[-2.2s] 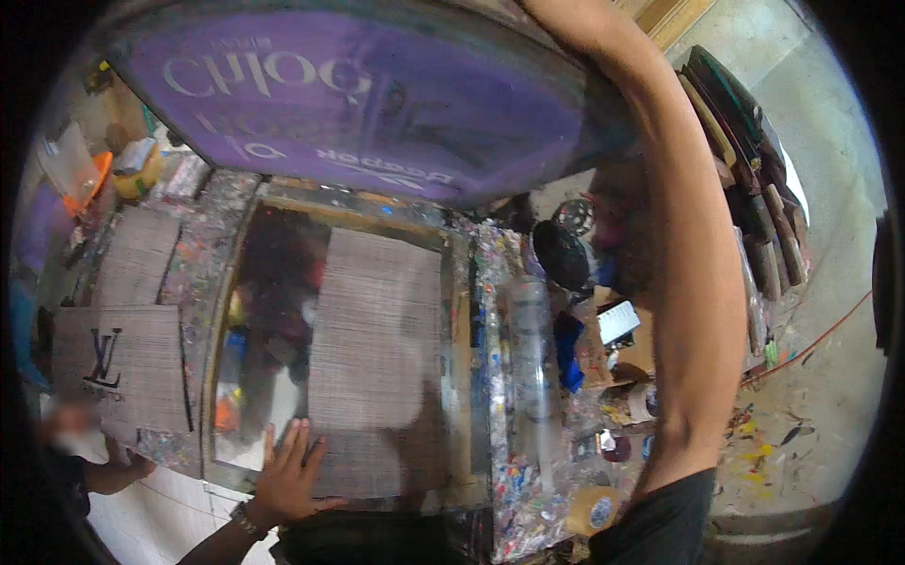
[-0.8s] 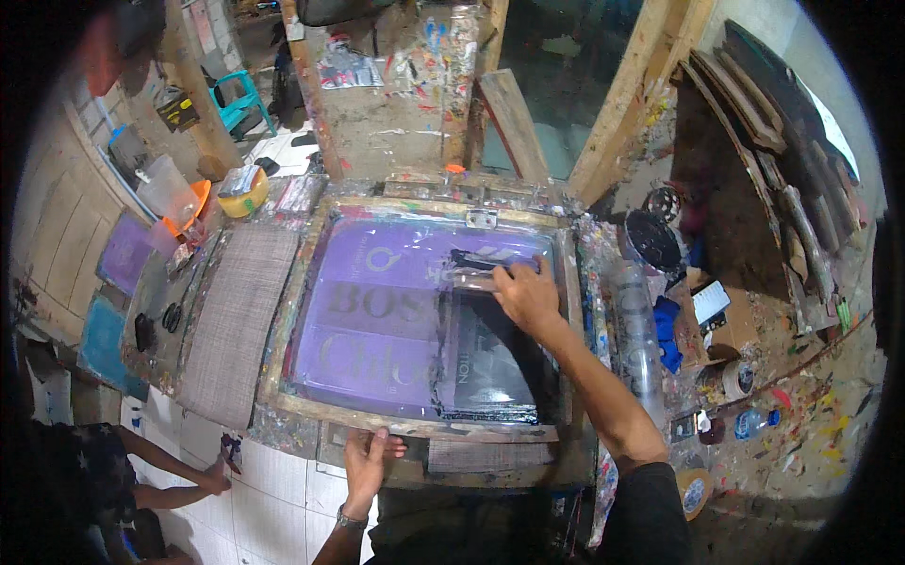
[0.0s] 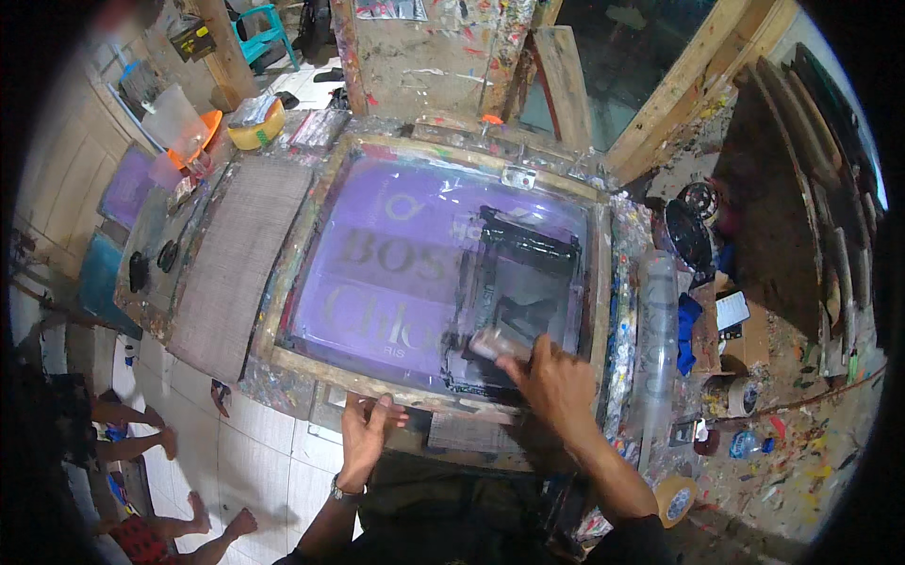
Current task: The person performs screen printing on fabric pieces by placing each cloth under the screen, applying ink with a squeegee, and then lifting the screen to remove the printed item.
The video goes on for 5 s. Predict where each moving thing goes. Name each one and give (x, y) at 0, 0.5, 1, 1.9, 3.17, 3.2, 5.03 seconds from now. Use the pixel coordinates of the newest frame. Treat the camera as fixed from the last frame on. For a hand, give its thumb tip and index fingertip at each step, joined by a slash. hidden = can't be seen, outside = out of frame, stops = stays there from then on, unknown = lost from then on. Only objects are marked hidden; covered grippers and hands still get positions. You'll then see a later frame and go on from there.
wooden printing frame with purple mesh: (436, 275) (438, 271) (437, 286) (482, 116) (511, 44) (519, 40) (455, 277)
small wooden squeegee: (512, 350) (513, 346) (508, 278) (624, 75) outside outside (500, 382)
grey woven fabric piece 1: (488, 435) (488, 435) (488, 435) (510, 330) (180, 275) (180, 275) hidden
grey woven fabric piece 2: hidden hidden hidden hidden (510, 314) (518, 314) (487, 439)
left hand: (384, 395)/(377, 387) (386, 389)/(380, 387) (376, 402)/(367, 398) (488, 239)/(481, 192) (469, 448)/(477, 404) (472, 447)/(479, 403) (363, 384)/(369, 388)
right hand: (503, 362)/(542, 353) (509, 353)/(521, 328) (505, 290)/(530, 276) (626, 104)/(684, 115) outside/(662, 17) outside/(665, 14) (487, 407)/(524, 386)

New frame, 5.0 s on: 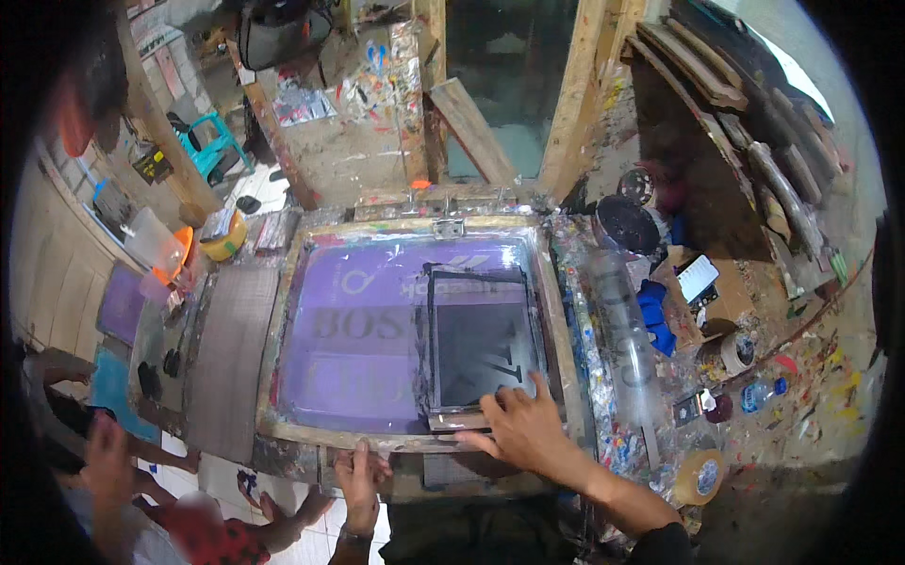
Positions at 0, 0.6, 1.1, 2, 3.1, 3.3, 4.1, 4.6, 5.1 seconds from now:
wooden printing frame with purple mesh: (414, 336) (372, 190) (369, 165) (383, 133) (404, 334) (404, 334) (411, 339) (380, 295) (372, 167)
small wooden squeegee: (474, 418) (455, 115) (455, 50) (459, 17) (469, 365) (464, 289) (475, 415) (474, 327) (439, 74)
grey woven fabric piece 2: (474, 470) (472, 359) (353, 393) (195, 367) (195, 367) (195, 367) hidden hidden hidden
grey woven fabric piece 3: hidden hidden (458, 351) (469, 349) (456, 453) (456, 453) (456, 453) (456, 453) (466, 363)
left hand: (358, 444)/(367, 448) (436, 296)/(424, 267) (269, 375)/(249, 356) (461, 484)/(451, 435) (381, 452)/(372, 445) (379, 453)/(372, 447) (377, 454)/(371, 450) (333, 399)/(314, 380) (433, 310)/(428, 285)
right hand: (468, 442)/(497, 417) (449, 119)/(533, 119) (444, 50)/(518, 66) (445, 18)/(511, 44) (467, 372)/(477, 360) (460, 305)/(479, 287) (483, 420)/(497, 409) (462, 347)/(527, 319) (423, 77)/(506, 90)

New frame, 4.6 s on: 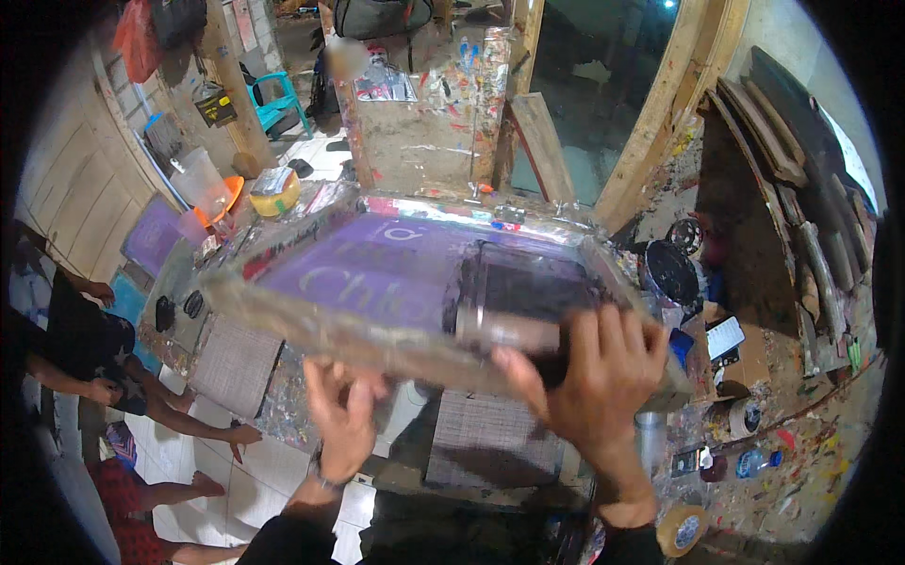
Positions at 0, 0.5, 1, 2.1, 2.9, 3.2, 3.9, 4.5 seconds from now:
wooden printing frame with purple mesh: (431, 285) (453, 159) (448, 142) (391, 302) (438, 332) (438, 332) (446, 203) (469, 146)
small wooden squeegee: (520, 333) (533, 84) (551, 47) (505, 329) (499, 275) (488, 419) (545, 149) (531, 62)
grey woven fabric piece 3: (495, 431) (491, 370) (249, 336) (89, 263) stops
grey woven fabric piece 4: hidden hidden (469, 448) (469, 448) (469, 448) (469, 448) (503, 370) (439, 370)
left hand: (358, 378)/(341, 357) (466, 312)/(466, 287) (203, 335)/(185, 309) (412, 407)/(379, 362) (397, 448)/(389, 440) (396, 448)/(391, 442) (483, 297)/(470, 252) (352, 336)/(348, 311)
right hand: (505, 351)/(572, 335) (521, 84)/(589, 114) (537, 42)/(596, 73) (505, 338)/(552, 324) (497, 287)/(520, 272) (490, 428)/(509, 415) (542, 156)/(609, 160) (529, 56)/(581, 84)

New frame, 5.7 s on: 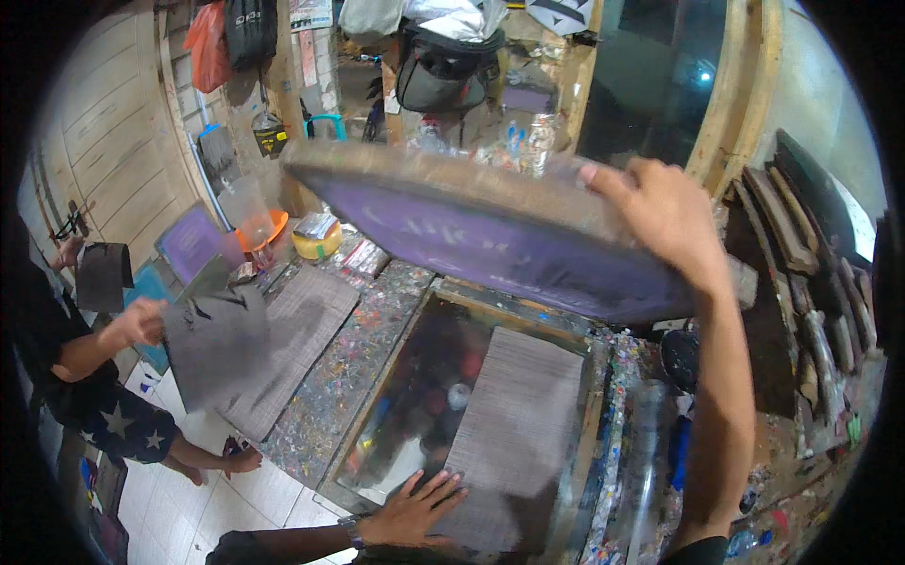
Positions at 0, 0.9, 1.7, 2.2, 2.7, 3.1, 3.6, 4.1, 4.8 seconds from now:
wooden printing frame with purple mesh: (509, 237) (450, 396) (453, 403) (450, 393) (484, 260) (489, 237) (486, 222) (484, 208) (505, 209)
small wooden squeegee: (594, 172) (518, 380) (509, 400) (486, 484) (569, 203) (608, 162) hidden hidden hidden
grey woven fabric piece 5: (512, 435) (470, 529) (470, 529) (470, 529) (503, 440) (438, 405) (193, 331) (203, 329) (203, 329)
grey woven fabric piece 6: (290, 346) (290, 346) (290, 346) (290, 346) (290, 346) (290, 346) (290, 346) (277, 354) (362, 459)
left hand: (454, 535)/(464, 490) (381, 489)/(377, 481) (377, 495)/(372, 489) (362, 482)/(359, 475) (484, 378)/(487, 343) (367, 377)/(370, 382) (203, 377)/(205, 381) (229, 403)/(237, 406) (325, 546)/(330, 540)
right hand: (589, 172)/(634, 204) (520, 389)/(529, 383) (512, 408)/(524, 396) (477, 494)/(520, 483) (563, 220)/(617, 223) (614, 151)/(646, 167) unknown

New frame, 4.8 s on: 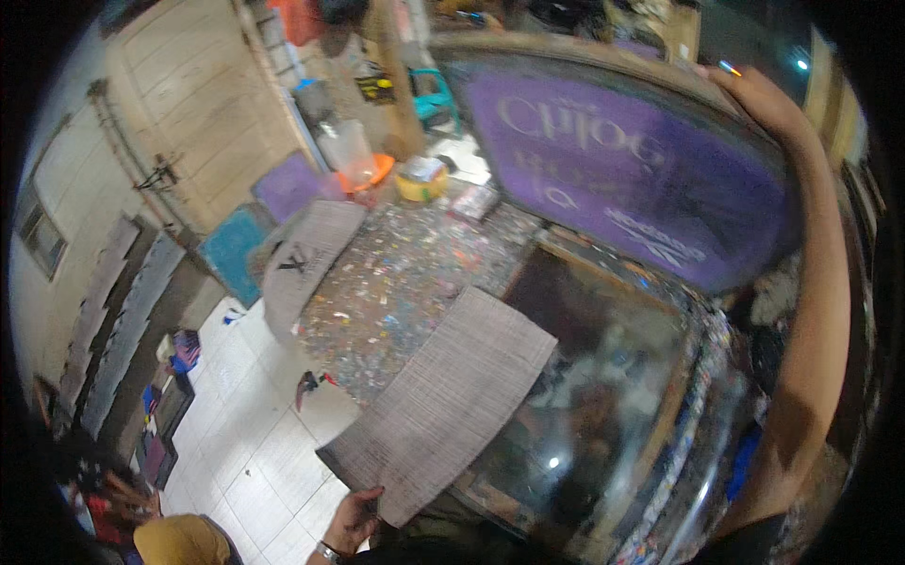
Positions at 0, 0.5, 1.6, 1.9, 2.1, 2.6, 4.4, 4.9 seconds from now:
wooden printing frame with purple mesh: (622, 162) (622, 168) (603, 164) (617, 170) (620, 167) (628, 168) (632, 180) (634, 188)
grey woven fabric piece 6: (441, 403) (532, 398) (521, 401) (529, 400) (531, 398) (551, 399) (595, 397) (586, 415)
left hand: (378, 485)/(384, 480) outside/(492, 557) (606, 350)/(594, 312) (463, 434)/(438, 403) (465, 433)/(442, 400) (492, 405)/(502, 375) (583, 539)/(597, 530) (642, 325)/(643, 315)
right hand: (705, 68)/(718, 81) (714, 73)/(700, 67) (712, 94)/(706, 88) (713, 73)/(700, 70) (719, 91)/(697, 79) (708, 84)/(716, 98) (725, 82)/(736, 90) unknown

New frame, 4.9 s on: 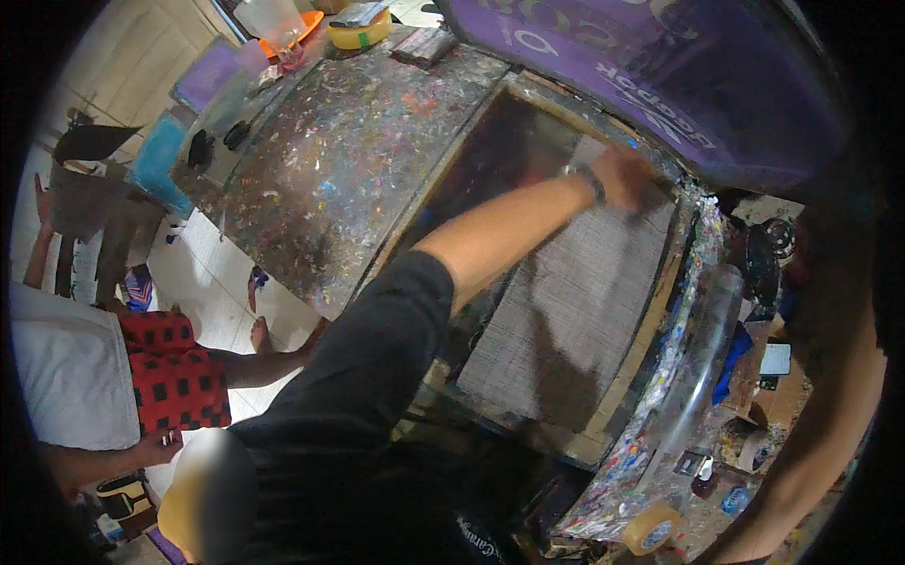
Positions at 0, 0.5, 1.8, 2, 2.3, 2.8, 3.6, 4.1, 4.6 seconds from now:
wooden printing frame with purple mesh: (653, 40) (655, 51) (521, 220) (524, 222) (519, 225) (565, 173) (647, 27) (641, 13) (639, 51)
small wooden squeegee: hidden hidden (589, 271) (615, 189) (557, 311) (650, 253) outside outside (760, 53)
grey woven fabric piece 6: (573, 294) (574, 296) (589, 406) (589, 406) (589, 406) (589, 406) (393, 198) (300, 174) (300, 174)
stack of grey woven fabric: hidden hidden hidden hidden hidden hidden (614, 299) (594, 283) (610, 305)
left hand: (633, 196)/(633, 185) (614, 167)/(622, 164) (413, 305)/(417, 302) (411, 304)/(412, 294) (406, 313)/(406, 306) (417, 225)/(396, 190) (288, 160)/(275, 133) (484, 402)/(511, 367) (492, 383)/(509, 333)

